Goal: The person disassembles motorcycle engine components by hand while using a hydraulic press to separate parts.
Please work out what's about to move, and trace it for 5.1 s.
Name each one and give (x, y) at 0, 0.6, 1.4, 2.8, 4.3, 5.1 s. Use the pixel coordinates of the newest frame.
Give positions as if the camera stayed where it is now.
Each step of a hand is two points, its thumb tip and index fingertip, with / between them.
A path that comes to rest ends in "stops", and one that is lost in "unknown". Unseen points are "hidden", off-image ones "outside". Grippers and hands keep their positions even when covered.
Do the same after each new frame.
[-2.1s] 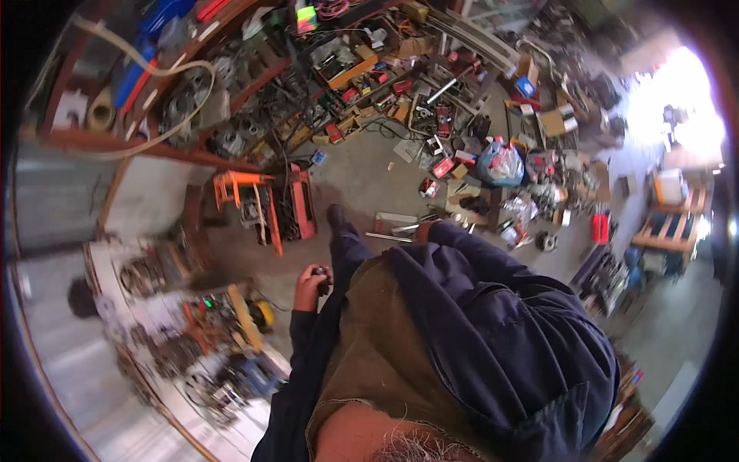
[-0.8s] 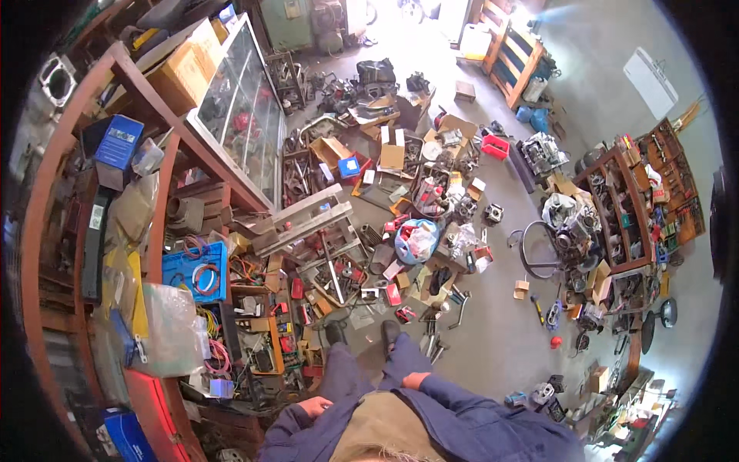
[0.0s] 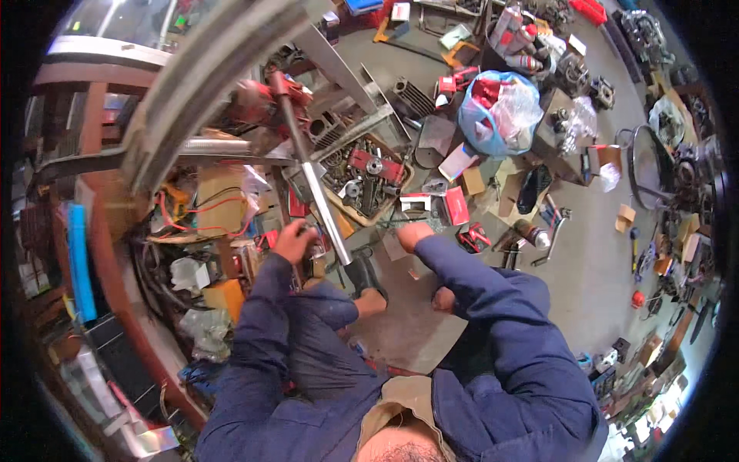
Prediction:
small shaft with bearing: (309, 234) (308, 179) (308, 119) (322, 124) (321, 117) (317, 118)
left hand: (314, 229)/(311, 224) (313, 143)/(324, 143) (317, 115)/(316, 108) (315, 123)/(320, 108) (321, 118)/(325, 106) (319, 120)/(312, 103)
right hand: (406, 238)/(407, 238) (362, 193)/(362, 190) (379, 173)/(378, 169) (375, 136)/(377, 131) (321, 144)/(321, 131) (348, 115)/(355, 99)

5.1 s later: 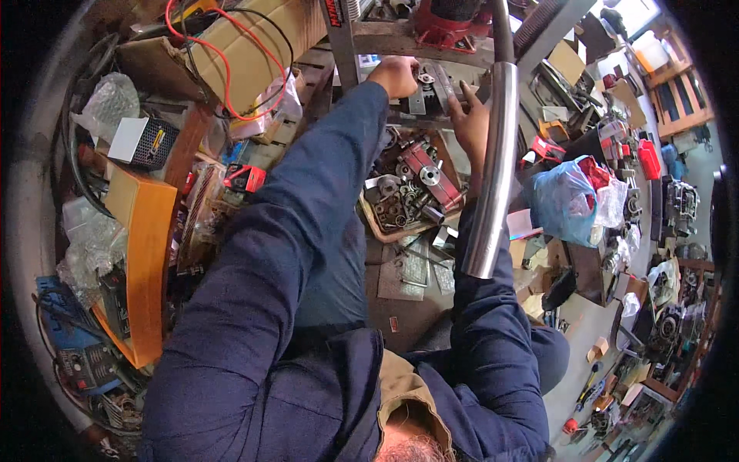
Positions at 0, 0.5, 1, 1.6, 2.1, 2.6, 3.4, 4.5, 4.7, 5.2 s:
chrome jack handle pipe: (499, 150) (499, 150) (499, 150) (499, 150) (499, 150) (499, 150) (499, 150) (538, 123) (607, 108) (537, 103)
small shaft with bearing: (424, 79) (432, 80) hidden hidden (442, 85) (424, 81) (435, 72) stops
short steel pin: (413, 283) (413, 283) (413, 283) hidden hidden hidden (465, 44) hidden hidden hidden
left hand: (420, 84)/(424, 63) (419, 89)/(425, 68) (416, 79)/(422, 65) (406, 86)/(415, 61) (416, 118)/(424, 104) (431, 86)/(434, 89) (444, 71)/(439, 69) (434, 73)/(433, 66) stops
right hand: (456, 102)/(466, 95) (448, 100)/(459, 85) (481, 131)/(483, 132) (408, 268)/(412, 266) (423, 212)/(422, 209) (468, 56)/(450, 65) (447, 28)/(466, 46) (520, 231)/(532, 202) (559, 225)/(576, 194) (512, 230)/(516, 209)

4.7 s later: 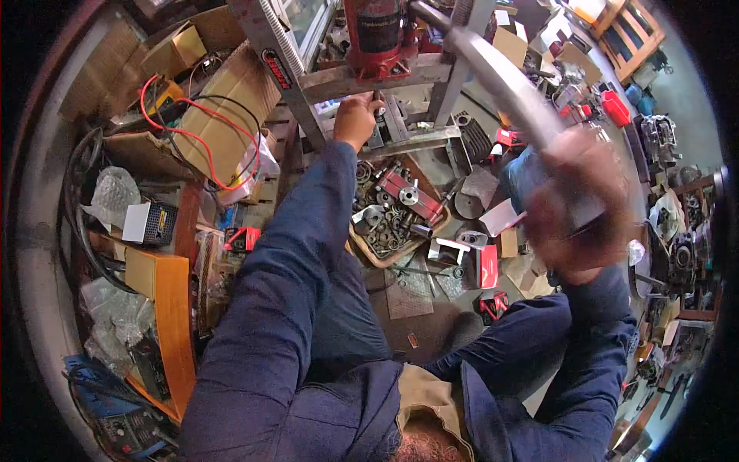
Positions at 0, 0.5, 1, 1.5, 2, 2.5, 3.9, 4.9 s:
chrome jack handle pipe: (508, 92) (454, 111) (463, 132) (457, 128) (494, 82) (506, 24) (509, 8) (445, 112)
right hand: (504, 208)/(508, 177) (469, 226)/(464, 207) (473, 231)/(474, 211) (463, 237)/(460, 217) (514, 178)/(515, 145) (541, 128)/(561, 92) (522, 110)/(520, 81) (468, 193)/(464, 180)

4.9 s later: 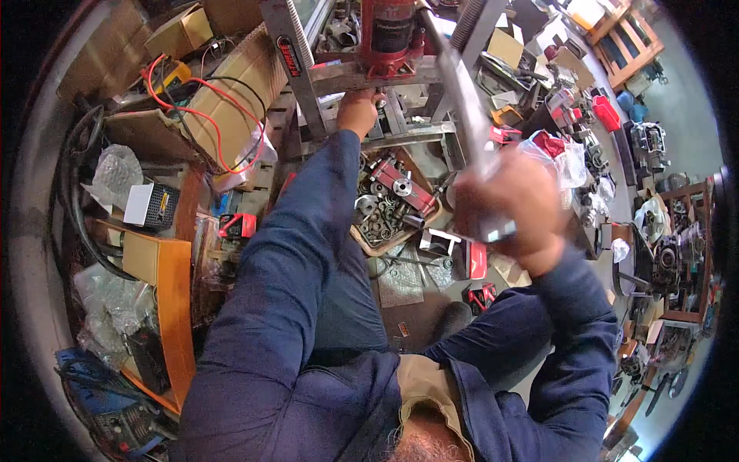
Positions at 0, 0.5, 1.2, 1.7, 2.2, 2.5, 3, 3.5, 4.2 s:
chrome jack handle pipe: (464, 110) (454, 130) (491, 24) (506, 21) (488, 66) (478, 89) (503, 39) (491, 56) (477, 217)
left hand: (383, 95)/(382, 85) (378, 104)/(377, 95) (312, 25)/(283, 21) (320, 24)/(288, 22) (316, 20)/(288, 12) (312, 23)/(280, 18) (307, 23)/(277, 16) (302, 37)/(276, 35) (381, 104)/(377, 87)
right hand: (475, 184)/(474, 172) (462, 202)/(468, 189) (519, 16)/(536, 25) (562, 37)/(561, 25) (564, 25)/(566, 16) (494, 135)/(496, 120) (556, 95)/(553, 71) (525, 94)/(527, 90) (409, 78)/(383, 88)

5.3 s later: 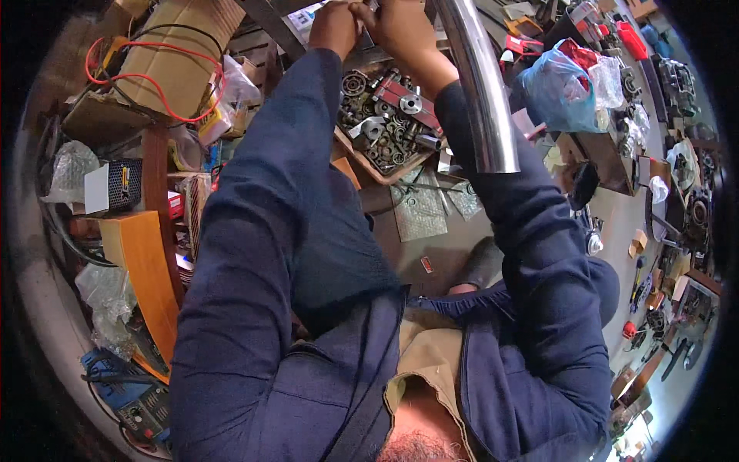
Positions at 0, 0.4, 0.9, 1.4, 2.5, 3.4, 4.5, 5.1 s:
chrome jack handle pipe: (479, 81) (479, 81) (479, 81) (479, 81) (479, 81) (479, 81) (455, 36) outside
small shaft with bearing: hidden hidden hidden hidden (381, 31) (360, 14) stops
left hand: (368, 9)/outside (366, 10)/(361, 7) (385, 22)/(387, 14) (367, 19)/(365, 14) (382, 38)/(388, 23) (349, 3)/(345, 1) (370, 4)/outside (358, 14)/(354, 6)
right hand: outside (386, 26)/(390, 30) (394, 140)/(400, 136) (407, 180)/(410, 181) (418, 43)/(418, 34) (464, 25)/(459, 5) (490, 154)/(489, 126) (503, 48)/outside

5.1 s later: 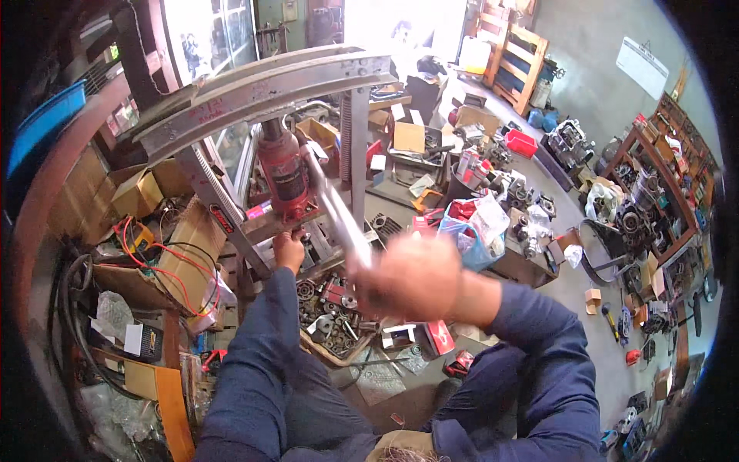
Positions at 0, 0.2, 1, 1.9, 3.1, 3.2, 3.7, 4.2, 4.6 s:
chrome jack handle pipe: (338, 216) (333, 177) (337, 181) (355, 251) (342, 146) (338, 236) (339, 242) (343, 246) (344, 187)
right hand: (363, 277)/(355, 249) (350, 248)/(359, 211) (354, 223)/(367, 202) (375, 304)/(372, 293) (345, 199)/(350, 175) (359, 290)/(352, 276) (359, 301)/(358, 290) (366, 307)/(356, 294) (359, 235)/(363, 214)

